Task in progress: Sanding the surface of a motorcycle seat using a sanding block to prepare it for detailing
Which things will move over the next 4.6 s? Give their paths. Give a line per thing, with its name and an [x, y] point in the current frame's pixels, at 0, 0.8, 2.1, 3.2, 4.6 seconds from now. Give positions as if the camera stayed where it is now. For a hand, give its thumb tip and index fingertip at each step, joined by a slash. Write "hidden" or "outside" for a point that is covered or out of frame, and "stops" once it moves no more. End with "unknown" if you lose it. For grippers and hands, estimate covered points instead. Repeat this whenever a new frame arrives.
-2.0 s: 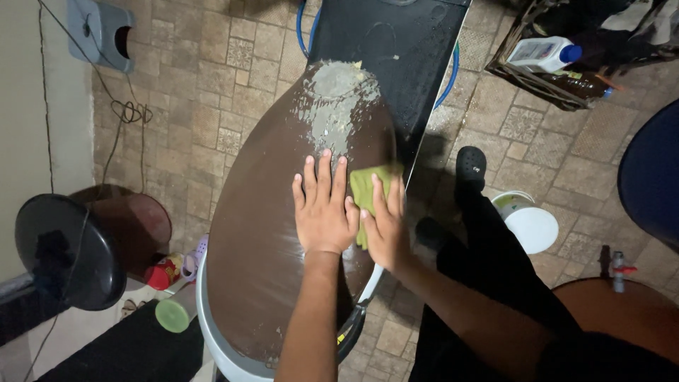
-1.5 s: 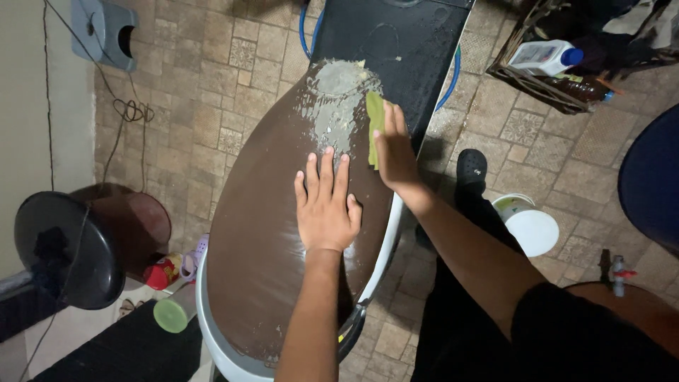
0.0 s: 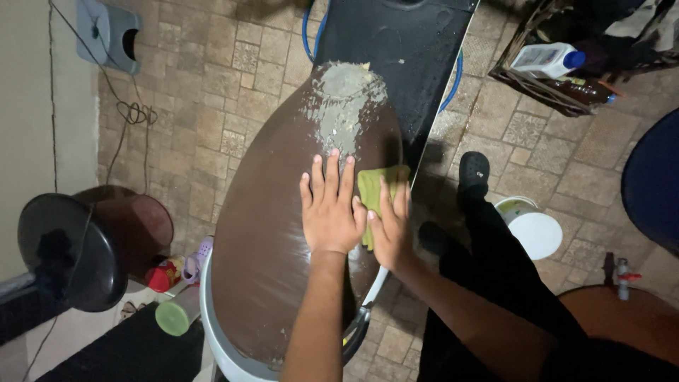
olive-green sanding pad: [380, 196] [389, 130] [384, 182] [382, 192] [383, 125]
right hand: [371, 211]/[381, 179] [381, 141]/[392, 114] [373, 198]/[376, 180] [371, 213]/[381, 180] [382, 129]/[390, 97]

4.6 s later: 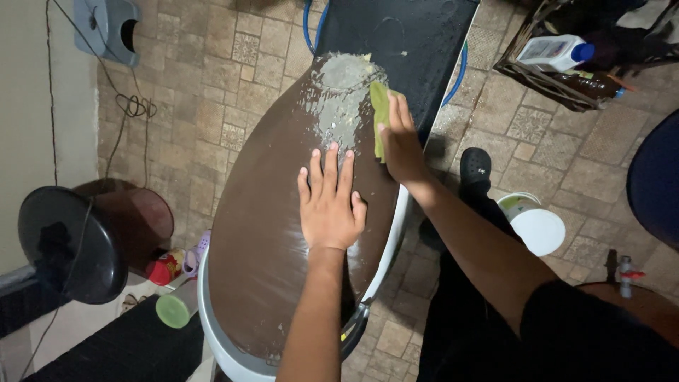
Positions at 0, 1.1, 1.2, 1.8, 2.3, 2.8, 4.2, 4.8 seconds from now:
olive-green sanding pad: [382, 118] [378, 200] [378, 200] [386, 125] [389, 132] [381, 203] [383, 117] [382, 201]
right hand: [381, 122]/[389, 89] [366, 222]/[376, 188] [367, 222]/[377, 187] [388, 128]/[389, 108] [385, 148]/[387, 129] [370, 227]/[379, 192] [377, 127]/[387, 92] [372, 223]/[378, 189]

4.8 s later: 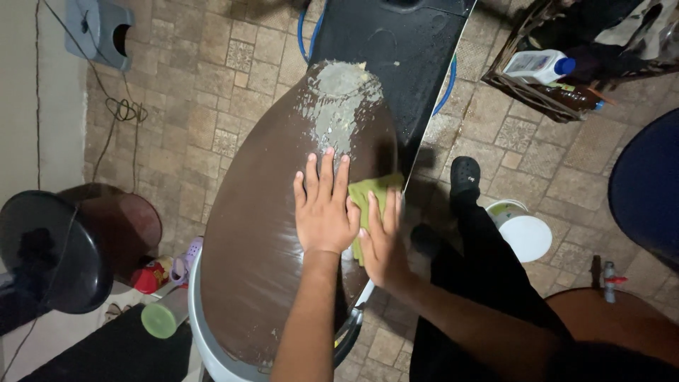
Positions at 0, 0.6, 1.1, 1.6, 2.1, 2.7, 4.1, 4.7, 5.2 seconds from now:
olive-green sanding pad: [375, 207] [373, 209] [383, 173] [385, 116] [378, 198] [375, 213] [372, 216] [340, 291] [315, 305]
left hand: [351, 200]/[345, 157] [352, 201]/[346, 158] [355, 201]/[348, 159] [354, 203]/[347, 159] [352, 201]/[345, 157] [351, 202]/[343, 159] [366, 236]/[361, 235] [323, 317]/[315, 320] [324, 313]/[300, 334]
right hand: [364, 229]/[370, 196] [363, 230]/[371, 197] [370, 192]/[373, 193] [386, 126]/[395, 101] [370, 222]/[379, 195] [365, 230]/[370, 196] [391, 186]/[370, 187] [355, 273]/[342, 260] [344, 262]/[329, 255]

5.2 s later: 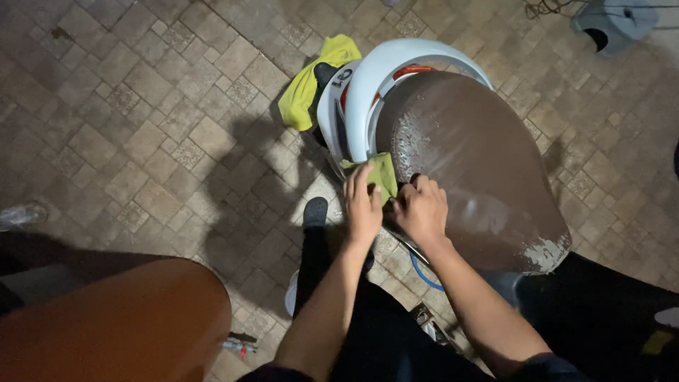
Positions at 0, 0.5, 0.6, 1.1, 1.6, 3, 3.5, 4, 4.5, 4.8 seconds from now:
olive-green sanding pad: [376, 176] [366, 180] [365, 180] [358, 152] [359, 152] [362, 165] [359, 119] [358, 116] [362, 168] [367, 185]
left hand: [377, 186]/[372, 165] [384, 199]/[371, 177] [382, 199]/[370, 177] [368, 166]/[357, 143] [369, 169]/[358, 144] [371, 180]/[352, 160] [366, 134]/[356, 101] [364, 132]/[356, 100] [376, 189]/[362, 165] [386, 207]/[372, 187]
right hand: [395, 206]/[406, 198] [396, 187]/[393, 161] [389, 183]/[388, 155] stops

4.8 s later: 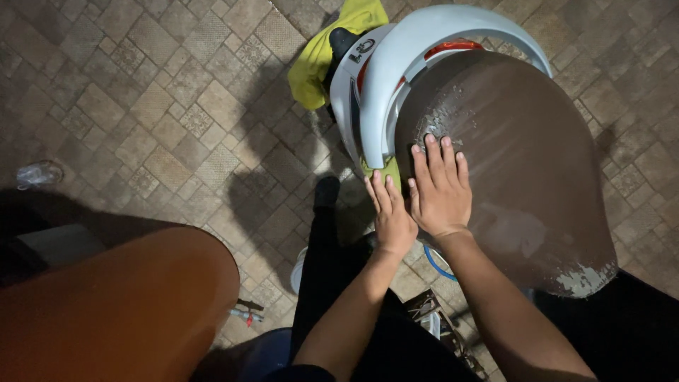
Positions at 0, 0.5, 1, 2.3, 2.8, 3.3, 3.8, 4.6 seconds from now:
olive-green sanding pad: [383, 175] [384, 174] [381, 137] [378, 164] [381, 172] [378, 157] [389, 96] [381, 118]
left hand: [400, 201]/[388, 179] [394, 204]/[387, 177] [389, 163]/[383, 132] [394, 196]/[385, 169] [396, 201]/[384, 176] [388, 178]/[377, 152] [393, 118]/[393, 73] [389, 147]/[383, 107]
right hand: [411, 178]/[413, 146] [410, 176]/[415, 146] [408, 159]/[416, 125] stops

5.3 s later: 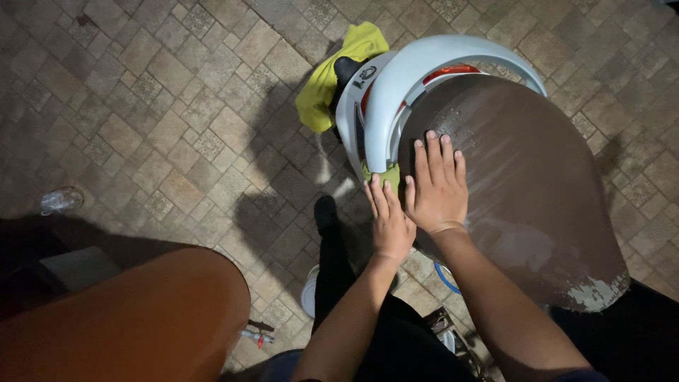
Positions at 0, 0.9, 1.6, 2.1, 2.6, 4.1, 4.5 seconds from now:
olive-green sanding pad: [383, 179] [382, 146] [387, 108] [379, 153] [383, 184] [392, 98] [390, 104]
left hand: [400, 207]/[386, 183] [391, 166]/[379, 135] [393, 131]/[391, 93] [394, 177]/[379, 147] [402, 214]/[386, 190] [395, 124]/[394, 82] [394, 130]/[390, 90]

